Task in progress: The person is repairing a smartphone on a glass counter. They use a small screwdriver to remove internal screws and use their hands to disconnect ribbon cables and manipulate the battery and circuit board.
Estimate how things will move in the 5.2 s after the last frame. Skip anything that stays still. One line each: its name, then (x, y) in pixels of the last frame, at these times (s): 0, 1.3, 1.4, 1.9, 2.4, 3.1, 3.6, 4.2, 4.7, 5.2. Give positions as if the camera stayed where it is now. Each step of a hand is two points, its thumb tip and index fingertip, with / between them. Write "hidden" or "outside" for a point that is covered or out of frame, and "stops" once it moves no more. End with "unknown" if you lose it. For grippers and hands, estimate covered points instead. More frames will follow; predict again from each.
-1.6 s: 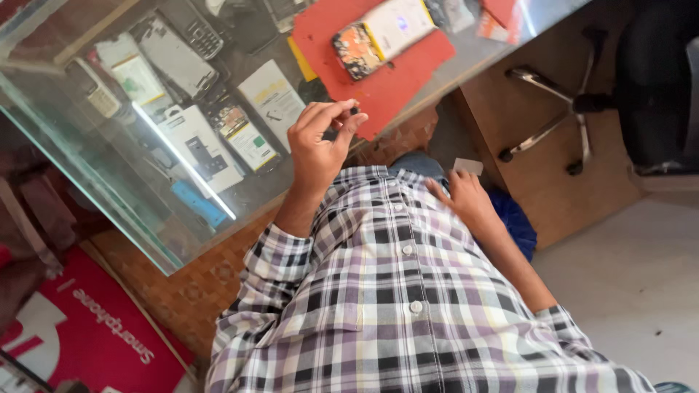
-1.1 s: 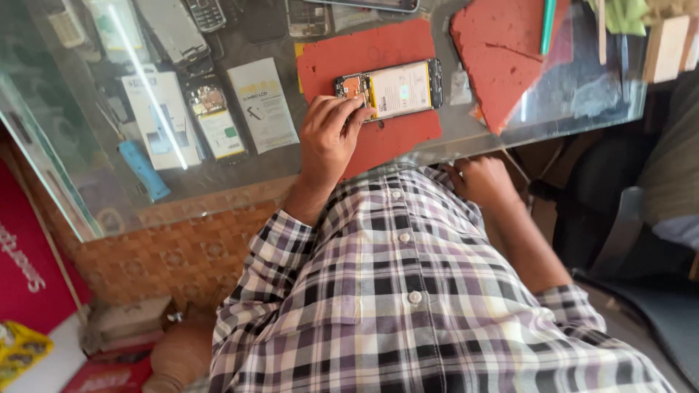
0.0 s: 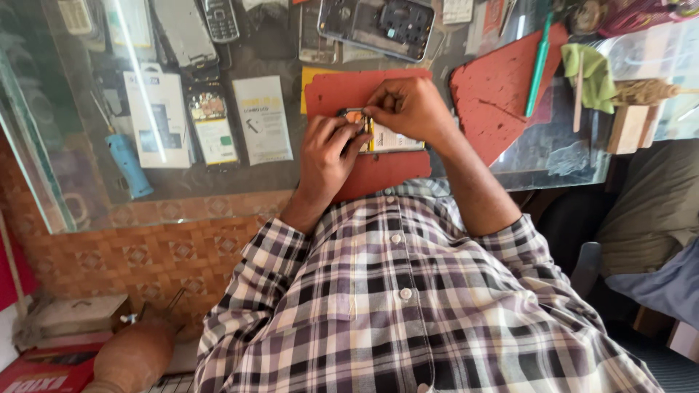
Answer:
smartphone back housing: (376, 24) (376, 24) (376, 24) (376, 24) (376, 24) (376, 24) (376, 24) (376, 24) (402, 13) (395, 15)
left hand: (368, 135)/(358, 126) (368, 136)/(358, 129) (369, 137)/(359, 130) (370, 133)/(360, 127) (370, 133)/(359, 126) (369, 134)/(359, 128) (369, 132)/(359, 126) (372, 135)/(357, 128) (357, 124)/(351, 117) (353, 123)/(350, 116)
right hand: (369, 111)/(374, 106) (368, 113)/(375, 105) (369, 115)/(376, 107) (371, 106)/(374, 104) (369, 109)/(376, 102) (371, 107)/(371, 105) (369, 111)/(377, 105) (368, 112)/(376, 106) (414, 45)/(425, 9) (409, 50)/(423, 13)

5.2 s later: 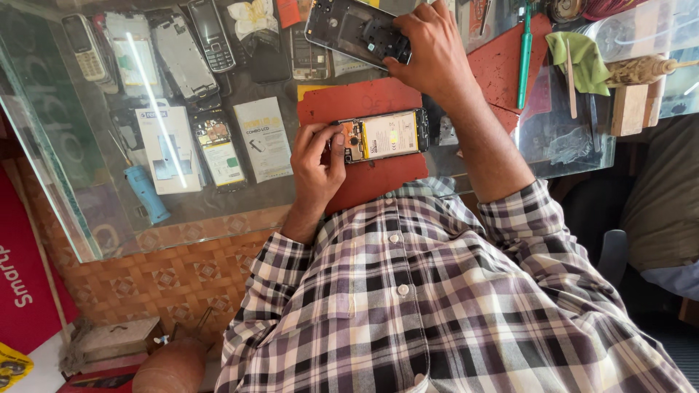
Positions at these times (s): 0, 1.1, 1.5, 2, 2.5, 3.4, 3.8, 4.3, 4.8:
smartphone back housing: (359, 32) (381, 48) stops
black motherboard cover: (384, 39) (353, 141) (351, 143) (350, 143) (349, 146) (349, 140) stops
left hand: (342, 134)/(339, 128) (335, 134)/(328, 116) (346, 161)/(342, 133) (348, 166)/(341, 135) (343, 163)/(336, 134) (343, 164)/(339, 135) (353, 165)/(340, 133) stops
right hand: (391, 61)/(399, 24) (363, 169)/(353, 121) (356, 168)/(349, 123) (360, 167)/(350, 126) (350, 123)/(349, 113) (367, 157)/(346, 112) (349, 156)/(345, 116) (448, 101)/(464, 79) (545, 111)/(555, 104)

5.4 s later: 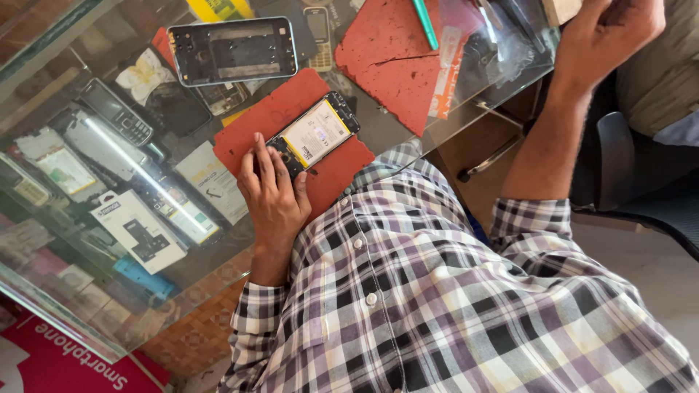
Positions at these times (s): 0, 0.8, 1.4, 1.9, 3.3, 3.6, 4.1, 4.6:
opened smartphone with exposed battery: (313, 134) (313, 149) stops
smartphone back housing: (233, 51) (233, 51) (231, 75) hidden (219, 93) (219, 93) (221, 87) (232, 85)
black motherboard cover: (284, 156) (284, 175) stops
left hand: (303, 170)/(272, 149) (261, 124)/(232, 102) (224, 60)/(218, 63) unknown
right hand: outside (448, 25)/(452, 40) (443, 33)/(446, 44) (441, 34)/(446, 45) (429, 43)/(429, 47) (425, 40)/(426, 46) (420, 36)/(424, 44) (422, 33)/(427, 41)

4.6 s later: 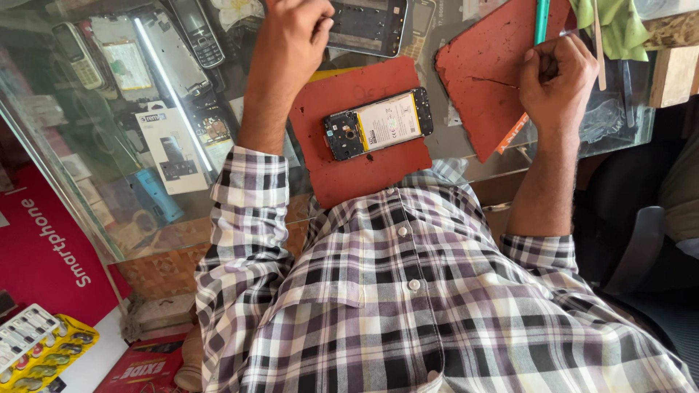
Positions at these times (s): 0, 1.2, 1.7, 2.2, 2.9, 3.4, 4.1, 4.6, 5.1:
smartphone back housing: (352, 24) (345, 24) (338, 25) (338, 28) stops
left hand: (330, 19)/(324, 13) (281, 74)/(272, 71) (239, 104)/(235, 106) (244, 106)/(238, 109) (243, 107)/(237, 110) (226, 106)/(224, 105) (233, 108)/(232, 109) (227, 102)/(229, 102) (439, 101)/(440, 19)
right hand: (536, 57)/(538, 66) (363, 19)/(365, 10) (357, 8)/(361, 2) (352, 16)/(357, 6) (364, 22)/(353, 12) (415, 2)/outside (369, 18)/(368, 5) outside (563, 48)/(565, 19)

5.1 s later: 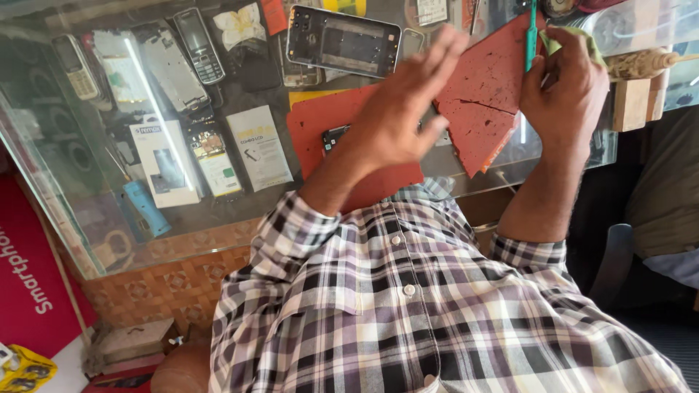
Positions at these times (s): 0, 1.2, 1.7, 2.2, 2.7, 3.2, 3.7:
smartphone back housing: (344, 42) (344, 42) (351, 39) (359, 40) (360, 43) (346, 51) (348, 53)
left hand: (437, 111)/(440, 34) (255, 52)/(243, 13) (366, 98)/(359, 56) (377, 99)/(374, 64) (358, 89)/(358, 61) (330, 62)/(328, 58) (341, 59)/(337, 57)
right hand: (549, 69)/(551, 42) outside/(656, 15) unknown

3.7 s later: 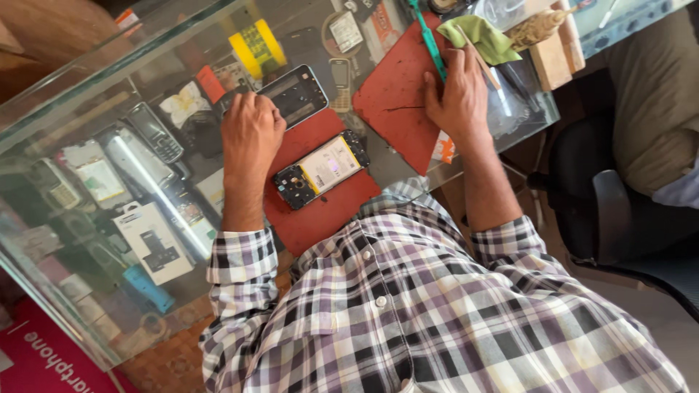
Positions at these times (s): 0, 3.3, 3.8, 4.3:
small blue screwdriver: hidden hidden (425, 80) (325, 170)
left hand: (275, 109)/(270, 109) (274, 170)/(262, 165) (297, 180)/(276, 176) (312, 184)/(285, 178)

